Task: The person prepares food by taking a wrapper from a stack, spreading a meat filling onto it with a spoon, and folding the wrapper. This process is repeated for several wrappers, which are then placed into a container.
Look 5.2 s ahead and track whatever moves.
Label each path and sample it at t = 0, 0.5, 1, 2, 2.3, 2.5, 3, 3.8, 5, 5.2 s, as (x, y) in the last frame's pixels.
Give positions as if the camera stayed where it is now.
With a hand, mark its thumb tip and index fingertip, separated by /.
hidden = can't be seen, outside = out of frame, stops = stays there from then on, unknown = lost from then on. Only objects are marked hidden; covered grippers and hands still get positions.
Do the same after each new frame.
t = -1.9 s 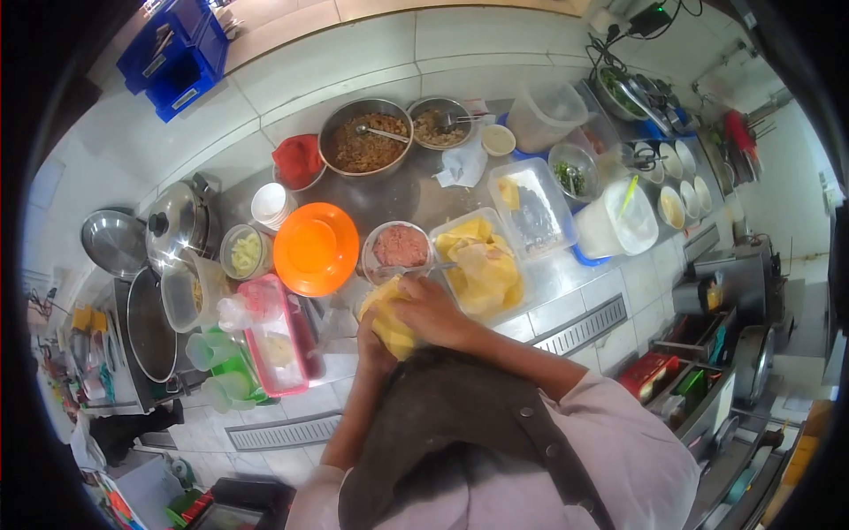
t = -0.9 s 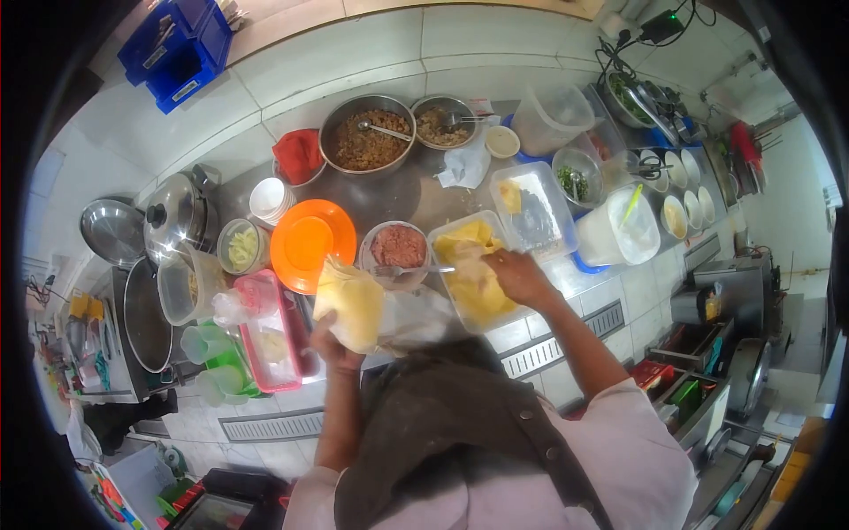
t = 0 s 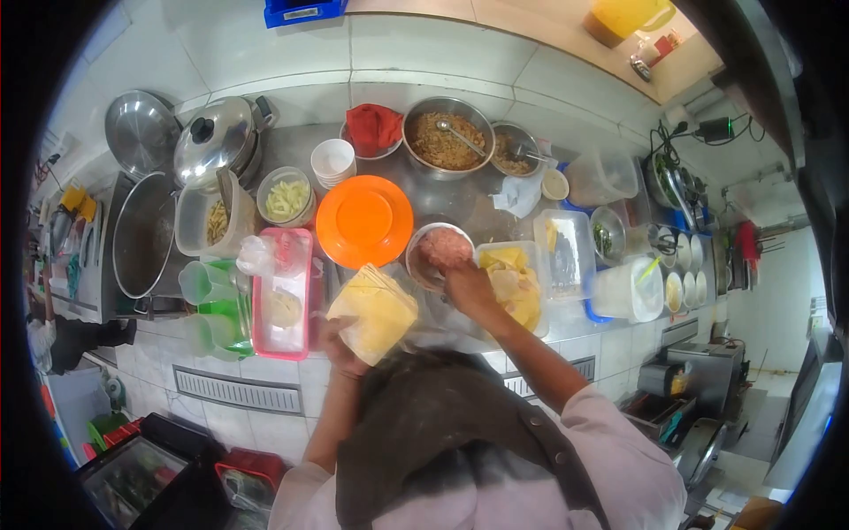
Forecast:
stack of yellow wrappers in plastic: (371, 315) (363, 307) (366, 308) (375, 313) (383, 311) (401, 311) (410, 313) (403, 314) stops
metal spreading utensil: (432, 261) (429, 264) (430, 266) (438, 280) (446, 278) (429, 289) (437, 289) (437, 284) (419, 293) (422, 296)
yellow wrapper: (371, 313) (363, 306) (366, 306) (375, 312) (383, 308) (401, 307) (410, 308) (403, 309) (399, 291) (397, 288)
left hand: (343, 318)/(362, 285) (337, 312)/(360, 281) (342, 312)/(366, 282) (356, 317)/(373, 288) (365, 313)/(384, 286) (381, 311)/(407, 286) (388, 311)/(413, 287) (382, 319)/(409, 285) (388, 297)/(408, 285) (405, 300)/(406, 279)
right hand: (452, 280)/(442, 265) (435, 286)/(435, 271) (438, 288)/(436, 273) (460, 288)/(452, 279) (466, 295)/(447, 286) (460, 302)/(441, 286) (465, 306)/(444, 288) (468, 305)/(447, 286) (448, 315)/(439, 301) (454, 314)/(445, 300)

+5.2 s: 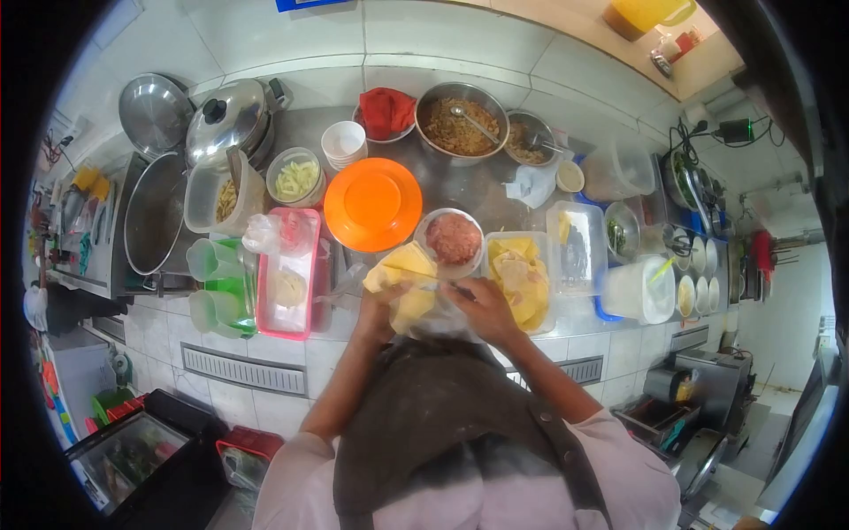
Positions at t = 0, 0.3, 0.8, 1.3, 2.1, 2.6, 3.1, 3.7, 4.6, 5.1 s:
stack of yellow wrappers in plastic: (402, 293) (391, 282) (419, 290) (414, 279) (352, 296) (343, 292) (363, 288) (380, 288) (398, 287) (420, 292)
metal spreading utensil: (424, 281) (460, 263) (483, 265) (483, 265) (446, 238) (439, 264) (447, 275) (473, 263) (489, 267) (469, 272)
yellow wrapper: (401, 272) (390, 267) (429, 277) (534, 282) hidden hidden hidden hidden hidden hidden
yellow wrapper: hidden hidden hidden (415, 278) (352, 295) (343, 291) (363, 286) (380, 287) (398, 286) (420, 288)
left hand: (408, 284)/(410, 263) (395, 281)/(395, 260) (393, 272)/(424, 269) (405, 283)/(417, 259) (337, 304)/(346, 267) (332, 303)/(344, 267) (352, 297)/(368, 270) (370, 299)/(384, 270) (389, 294)/(401, 270) (406, 297)/(422, 267)
right hand: (457, 301)/(449, 286) (476, 286)/(464, 264) (439, 305)/(443, 293) (541, 300)/(537, 291) (460, 266)/(463, 249) (454, 288)/(457, 278) (473, 296)/(468, 283) (490, 282)/(490, 279) (507, 276)/(498, 273) (483, 285)/(472, 272)

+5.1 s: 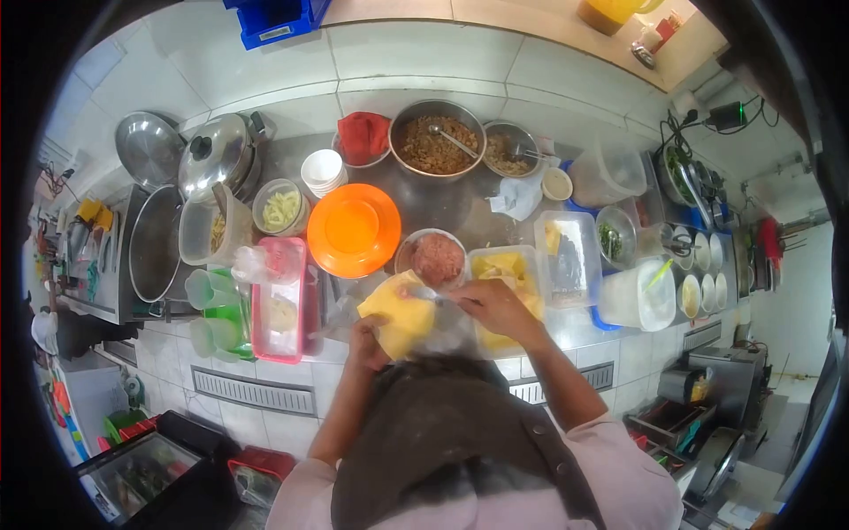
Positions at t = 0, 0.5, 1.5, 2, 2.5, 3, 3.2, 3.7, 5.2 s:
stack of yellow wrappers in plastic: (398, 315) (397, 314) (396, 305) (383, 298) (394, 314) (391, 302) (379, 300) (347, 305) (343, 308)
metal spreading utensil: (438, 295) (432, 290) (421, 294) (445, 292) (456, 283) (456, 283) (456, 283) (436, 285) (428, 293)
yellow wrapper: (398, 311) (397, 309) (393, 282) (380, 280) (401, 296) (487, 287) (510, 277) hidden hidden
yellow wrapper: hidden hidden hidden hidden hidden (391, 300) (379, 298) (347, 303) (343, 307)
left hand: (383, 321)/(401, 291) (376, 317)/(398, 285) (378, 301)/(395, 280) (384, 294)/(384, 272) (370, 291)/(405, 284) (387, 303)/(393, 282) (370, 303)/(380, 278) (324, 315)/(338, 282) (334, 321)/(346, 288)
right hand: (459, 306)/(448, 294) (462, 303)/(449, 292) (463, 311)/(443, 300) (476, 306)/(461, 295) (409, 313)/(410, 303) (496, 288)/(492, 272) (524, 272)/(522, 252) (465, 296)/(452, 277) (453, 307)/(458, 301)

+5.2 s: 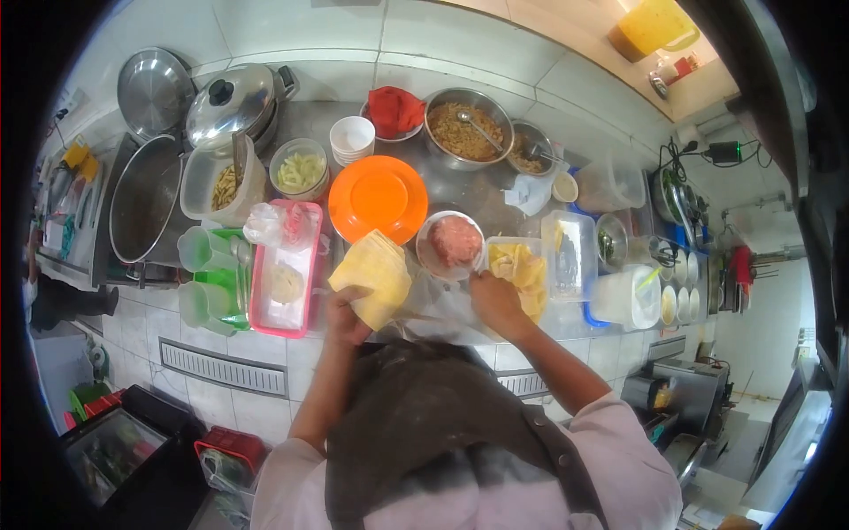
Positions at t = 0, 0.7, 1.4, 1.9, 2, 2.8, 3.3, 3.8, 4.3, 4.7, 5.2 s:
stack of yellow wrappers in plastic: (371, 280) (408, 285) (432, 291) (425, 285) (424, 285) (408, 278) (414, 278) (419, 278) (421, 278) (414, 274) (411, 269)
metal spreading utensil: (474, 269) (481, 268) (499, 277) (505, 269) (512, 267) (502, 251) (482, 266) (486, 257) (486, 263) (491, 245) (490, 256)
yellow wrapper: (371, 278) (409, 281) (433, 272) (424, 269) (423, 268) (408, 263) (413, 262) (419, 263) (421, 265) (414, 260) (411, 256)
left hand: (362, 292)/(374, 259) (399, 289)/(414, 267) (419, 280)/(437, 264) (405, 266)/(430, 255) (405, 266)/(430, 255) (389, 264)/(406, 253) (397, 261)/(416, 249) (402, 256)/(424, 246) (405, 257)/(426, 249) (393, 255)/(416, 246) (390, 249)/(414, 238)
right hand: (475, 288)/(478, 283) (490, 291)/(480, 274) (501, 296)/(490, 280) (512, 289)/(501, 274) (515, 284)/(504, 269) (514, 269)/(510, 265) (489, 287)/(476, 273) (498, 278)/(483, 264) (500, 264)/(486, 257) (503, 262)/(492, 256) (503, 273)/(493, 260)

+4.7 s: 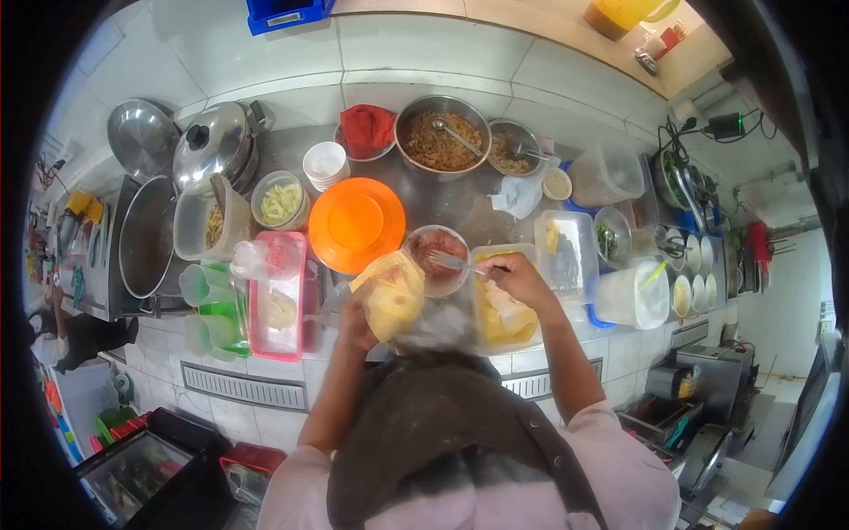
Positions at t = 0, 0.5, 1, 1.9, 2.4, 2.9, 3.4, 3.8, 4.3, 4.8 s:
stack of yellow wrappers in plastic: (391, 297) (388, 292) (387, 279) (393, 290) (393, 291) (385, 295) (372, 295) (396, 306) (384, 295) (373, 336)
metal spreading utensil: (459, 264) (447, 280) (452, 278) (427, 278) (409, 284) (403, 288) (431, 290) (476, 283) (476, 283) (427, 277)
yellow wrapper: (390, 282) (386, 279) (386, 268) (392, 274) (389, 271) (383, 275) (368, 276) (400, 287) (503, 291) hidden
yellow wrapper: hidden hidden hidden hidden hidden hidden hidden hidden (385, 292) (372, 335)
left hand: (368, 280)/(393, 267) (363, 274)/(389, 260) (364, 263)/(388, 250) (370, 273)/(393, 262) (371, 272)/(395, 260) (362, 280)/(384, 270) (376, 289)/(375, 268) (377, 285)/(405, 276) (379, 298)/(388, 276) (351, 343)/(368, 314)
right hand: (485, 275)/(473, 270) (479, 290)/(467, 277) (487, 294)/(473, 283) (454, 286)/(443, 274) (449, 309)/(432, 291) (446, 307)/(427, 289) (461, 304)/(449, 287) (404, 311)/(402, 295) (511, 309)/(510, 289) (451, 292)/(443, 281)

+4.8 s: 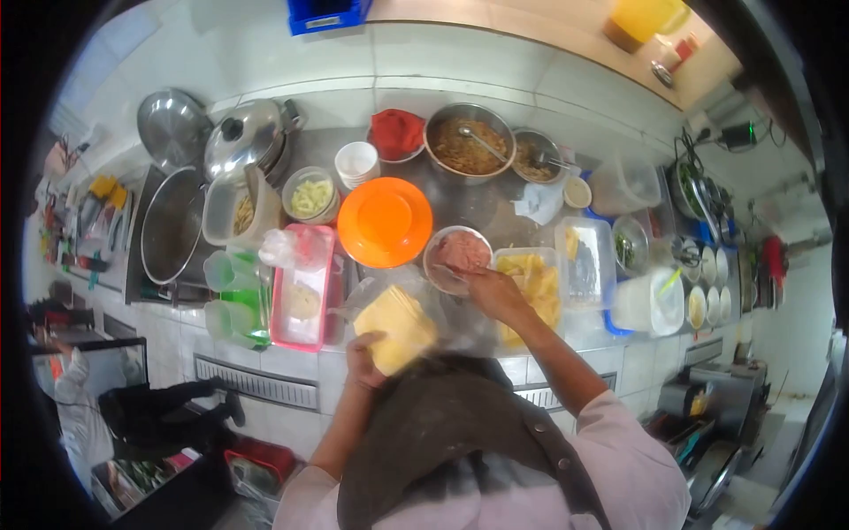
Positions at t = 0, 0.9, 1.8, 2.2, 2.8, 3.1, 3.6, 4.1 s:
stack of yellow wrappers in plastic: (395, 329) (381, 308) (422, 303) (424, 298) (418, 294) (419, 287) (401, 282) (413, 295)
metal spreading utensil: (454, 269) (446, 285) (455, 279) (455, 282) (443, 288) (451, 286) (456, 283) (494, 283)
yellow wrapper: (395, 327) (381, 307) (423, 296) (423, 287) (416, 274) (420, 270) (398, 264) (410, 277)
left hand: (374, 333)/(392, 308) (371, 312)/(388, 294) (409, 298)/(427, 282) (411, 297)/(426, 281) (412, 286)/(421, 273) (415, 284)/(429, 269) (396, 273)/(405, 259) (413, 289)/(416, 271)
right hand: (473, 291)/(466, 280) (472, 305)/(474, 299) (486, 306)/(472, 288) (481, 299)/(466, 282) (464, 312)/(455, 296) (467, 311)/(452, 295) (487, 285)/(478, 273) (428, 284)/(431, 279)

